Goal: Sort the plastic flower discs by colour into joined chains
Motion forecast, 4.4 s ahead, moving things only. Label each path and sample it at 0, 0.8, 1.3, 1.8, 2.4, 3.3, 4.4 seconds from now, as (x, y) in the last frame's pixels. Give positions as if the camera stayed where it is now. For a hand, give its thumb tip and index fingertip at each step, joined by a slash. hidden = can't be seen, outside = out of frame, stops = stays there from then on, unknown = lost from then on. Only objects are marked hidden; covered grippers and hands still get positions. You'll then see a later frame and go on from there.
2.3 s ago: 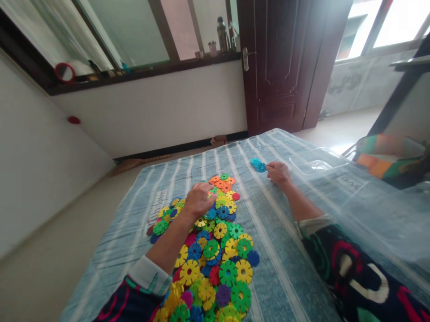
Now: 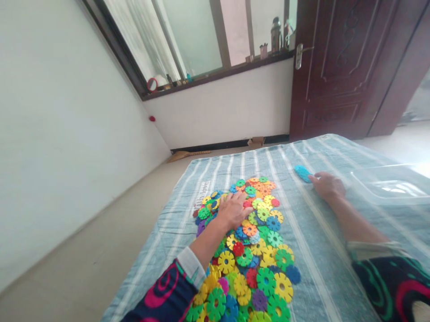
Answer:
pile of multicoloured flower discs: (243, 246) (235, 252) (235, 253) (233, 261) (223, 269) (216, 284) (218, 292)
left hand: (251, 207)/(247, 196) (221, 216)/(223, 219) (213, 220)/(219, 209) (221, 244)/(230, 242) (199, 237)/(203, 230) (201, 236)/(204, 231) (204, 238)/(207, 227)
right hand: (309, 176)/(313, 177) (311, 178)/(314, 178) (314, 177)/(315, 177) (263, 200)/(262, 200) (245, 211)/(239, 205) (242, 232)/(243, 225) (255, 250)/(255, 239)

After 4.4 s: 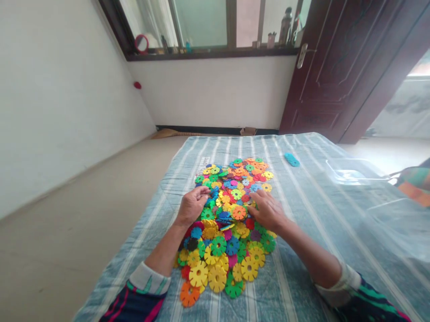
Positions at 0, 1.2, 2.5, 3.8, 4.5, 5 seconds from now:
pile of multicoloured flower discs: (228, 222) (231, 220) (234, 220) (236, 217) (231, 219) (231, 221)
right hand: (250, 207)/(249, 201) (249, 195)/(244, 192) (228, 273)/(226, 255) (199, 261)/(200, 252) (239, 209)/(241, 210) (252, 199)/(251, 201)

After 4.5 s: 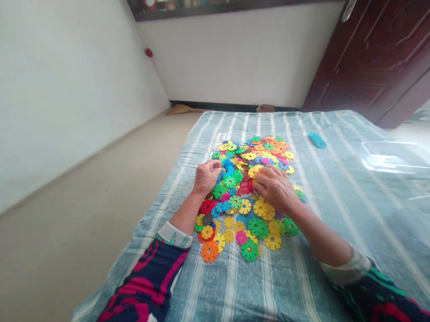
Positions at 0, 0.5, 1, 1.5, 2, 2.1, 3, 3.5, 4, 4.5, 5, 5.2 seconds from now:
blue plastic flower disc: hidden hidden hidden hidden hidden (251, 173) (289, 148) (323, 136) (320, 135) (317, 136) stops
pile of multicoloured flower discs: (245, 192) (245, 194) (246, 194) (246, 194) (255, 172) stops
left hand: (221, 170)/(222, 165) (221, 170)/(221, 166) (216, 167)/(216, 162) (221, 164)/(219, 160) (241, 169)/(238, 167) (245, 170)/(241, 168) (249, 172)/(246, 173) (241, 171)/(239, 172) (242, 172)/(241, 174) stops
right hand: (255, 184)/(256, 185) (268, 176)/(266, 177) (268, 176)/(266, 181) (269, 190)/(272, 199) (257, 182)/(255, 180) (252, 184)/(249, 177) (283, 158)/(283, 157) (319, 140)/(322, 140) (310, 144)/(317, 145) (310, 145)/(315, 144) stops

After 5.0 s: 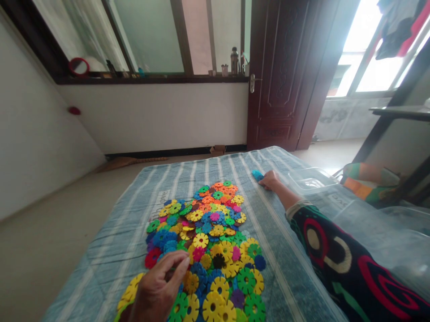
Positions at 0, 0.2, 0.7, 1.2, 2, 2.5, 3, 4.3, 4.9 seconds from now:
blue plastic flower disc: (260, 179) (261, 179) (263, 187) (263, 187) (263, 187) (263, 187) hidden hidden hidden
blue plastic flower disc: hidden hidden hidden hidden hidden (196, 294) (259, 193) (263, 182) (263, 186)
left hand: (189, 259)/(190, 261) (189, 260)/(190, 262) (167, 257)/(170, 257) (165, 264)/(166, 269) (162, 257)/(165, 254) (163, 257)/(166, 255) (152, 252)/(154, 251) (139, 256)/(141, 256) (147, 260)/(152, 256)
right hand: (260, 185)/(263, 183) (260, 185)/(263, 183) (268, 188)/(269, 182) (239, 222)/(237, 224) (204, 293)/(203, 279) (205, 291)/(215, 287) (262, 190)/(266, 195) (263, 185)/(266, 179) (242, 209)/(241, 210)

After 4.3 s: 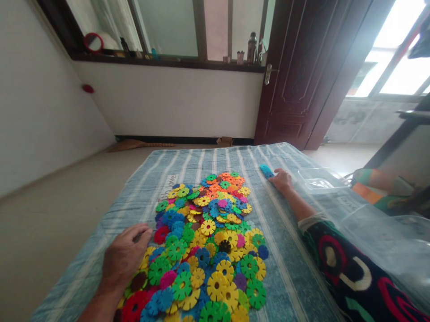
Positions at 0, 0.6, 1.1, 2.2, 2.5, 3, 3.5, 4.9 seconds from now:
blue plastic flower disc: hidden hidden (160, 235) (205, 236) (250, 188) (274, 178) (272, 177) (273, 181)
left hand: (148, 230)/(149, 231) (155, 234)/(160, 232) (172, 228)/(173, 228) (197, 235)/(197, 239) (171, 223)/(171, 223) (153, 226)/(153, 223) (156, 227)/(157, 227) (167, 224)/(167, 227)
right hand: (270, 179)/(273, 174) (248, 199)/(247, 200) (205, 228)/(204, 235) (209, 230)/(209, 232) (248, 189)/(249, 192) (277, 178)/(277, 179) (276, 177)/(274, 176) (241, 205)/(238, 207)

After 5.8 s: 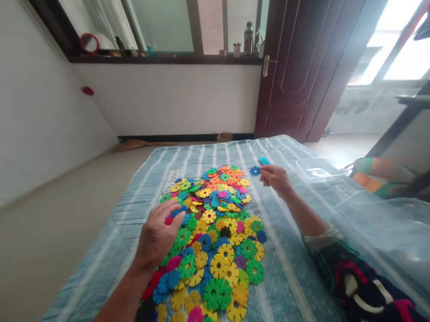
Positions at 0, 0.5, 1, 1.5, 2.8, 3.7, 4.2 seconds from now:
blue plastic flower disc: (255, 171) (271, 170) (270, 171) (269, 172) hidden hidden hidden
blue plastic flower disc: hidden hidden hidden (182, 210) (204, 217) stops
left hand: (182, 214)/(181, 210) (175, 215)/(175, 212) (176, 216)/(173, 220) (178, 213)/(176, 215) (203, 220)/(198, 220) (203, 223)/(200, 224) (204, 223)/(201, 226)
right hand: (258, 171)/(258, 176) (276, 170)/(272, 171) (276, 171)/(274, 170) (237, 186)/(235, 190) (276, 171)/(273, 171) (263, 171)/(270, 167) (264, 171)/(269, 166)

